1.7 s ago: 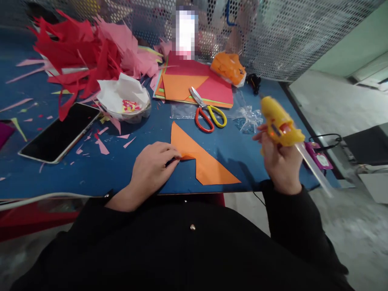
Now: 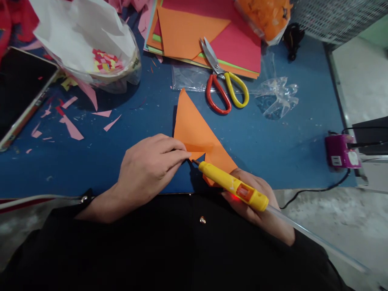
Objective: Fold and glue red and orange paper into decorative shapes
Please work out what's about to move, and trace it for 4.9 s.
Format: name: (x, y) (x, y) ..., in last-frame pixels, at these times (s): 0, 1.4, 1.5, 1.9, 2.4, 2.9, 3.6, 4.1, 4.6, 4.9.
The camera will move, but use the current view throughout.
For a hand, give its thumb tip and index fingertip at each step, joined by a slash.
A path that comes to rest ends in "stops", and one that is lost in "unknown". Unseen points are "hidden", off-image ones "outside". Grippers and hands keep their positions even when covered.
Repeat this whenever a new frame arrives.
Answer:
yellow hot glue gun: (232, 185) (231, 185) (230, 186) (231, 186) (231, 184) (232, 185) (227, 192) (293, 120) (288, 84) (295, 94)
folded orange paper with notch: (199, 139) (200, 139) (200, 140) (200, 140) (200, 139) (200, 140) (202, 143) (213, 149) (211, 151) (208, 148)
right hand: (223, 188)/(228, 191) (223, 189)/(231, 194) (223, 189)/(231, 195) (223, 189)/(233, 195) (222, 188)/(234, 194) (226, 188)/(234, 194) (224, 194)/(231, 199) (276, 133)/(268, 131) (288, 93)/(286, 94) (243, 139)/(243, 122)

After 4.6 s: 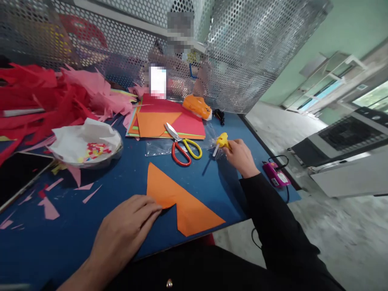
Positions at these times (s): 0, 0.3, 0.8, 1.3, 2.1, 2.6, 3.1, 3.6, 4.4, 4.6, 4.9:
folded orange paper with notch: (181, 199) (179, 197) (172, 192) (170, 191) (170, 191) (175, 196) (177, 197) stops
left hand: (158, 208)/(162, 208) (162, 210)/(164, 208) (160, 204)/(161, 206) (159, 202)/(157, 207) (171, 221)/(170, 205) (173, 232)/(171, 206) (176, 232)/(172, 206) (166, 218)/(165, 191) (186, 232)/(177, 201) (187, 235)/(179, 204) (191, 230)/(178, 203)
right hand: (225, 146)/(225, 146) (200, 185)/(198, 173) (186, 207)/(180, 202) (175, 203)/(179, 200) (176, 200)/(179, 199) (191, 243)/(189, 211) (191, 250)/(190, 208) (198, 247)/(193, 208) (194, 244)/(192, 206) (193, 241)/(191, 206) (191, 235)/(190, 206)

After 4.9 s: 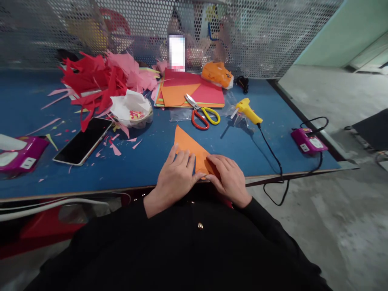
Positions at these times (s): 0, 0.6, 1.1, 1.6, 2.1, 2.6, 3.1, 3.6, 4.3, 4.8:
left hand: (205, 172)/(195, 155) (199, 174)/(192, 155) (195, 174)/(186, 153) (193, 173)/(190, 152) (194, 170)/(188, 147) (194, 169)/(187, 145) (200, 172)/(195, 155) (194, 170)/(190, 154) (198, 167)/(190, 151) (196, 168)/(188, 148)

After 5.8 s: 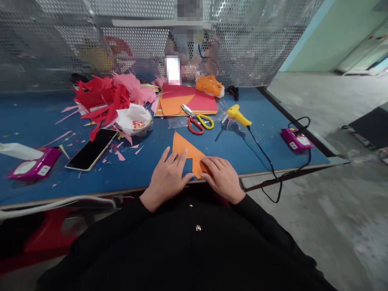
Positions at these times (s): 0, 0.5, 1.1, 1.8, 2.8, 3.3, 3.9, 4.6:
folded orange paper with notch: (192, 152) (193, 154) (186, 151) (187, 153) (196, 163) (185, 148) (186, 147) (149, 149)
left hand: (194, 174)/(186, 152) (178, 163)/(176, 151) (176, 162)/(175, 155) (172, 160)/(181, 155) (199, 160)/(204, 154) (208, 174)/(206, 161) unknown
right hand: (200, 174)/(200, 160) (209, 163)/(205, 155) (192, 153)/(195, 150) (208, 179)/(205, 165) (211, 141)/(206, 141) (215, 144)/(208, 145) (195, 152)/(195, 152) (181, 144)/(179, 148)

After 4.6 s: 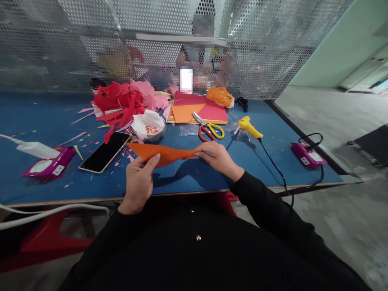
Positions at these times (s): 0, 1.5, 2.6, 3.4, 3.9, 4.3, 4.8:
folded orange paper with notch: (165, 154) (194, 160) (193, 160) (194, 164) stops
left hand: (161, 153)/(161, 150) (191, 168)/(192, 166) (179, 171)/(172, 159) (188, 169)/(190, 169) (189, 169)/(191, 169) (191, 170)/(192, 170) (192, 170)/(192, 173)
right hand: (195, 152)/(193, 155) (211, 166)/(206, 163) (211, 165)/(207, 162) (213, 168)/(209, 167) (239, 164)/(236, 161) (201, 170)/(199, 171) (199, 168)/(199, 172)

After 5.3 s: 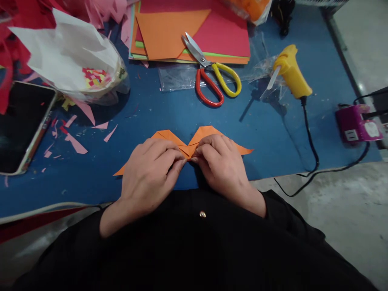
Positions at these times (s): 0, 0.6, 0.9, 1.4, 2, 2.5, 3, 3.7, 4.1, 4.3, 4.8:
left hand: (184, 158)/(184, 162) (183, 159)/(184, 162) (186, 172)/(190, 166) (193, 176)/(188, 161) (198, 180)/(193, 158) (204, 184)/(196, 156) (205, 185)/(197, 158) stops
right hand: (194, 152)/(196, 158) (194, 152)/(197, 156) (194, 151)/(197, 157) (202, 153)/(207, 158) (210, 153)/(215, 157) (215, 151)/(220, 156) (229, 149)/(232, 154) (246, 145)/(248, 150) (246, 170)/(247, 150) (199, 198)/(194, 165) (219, 190)/(227, 150)

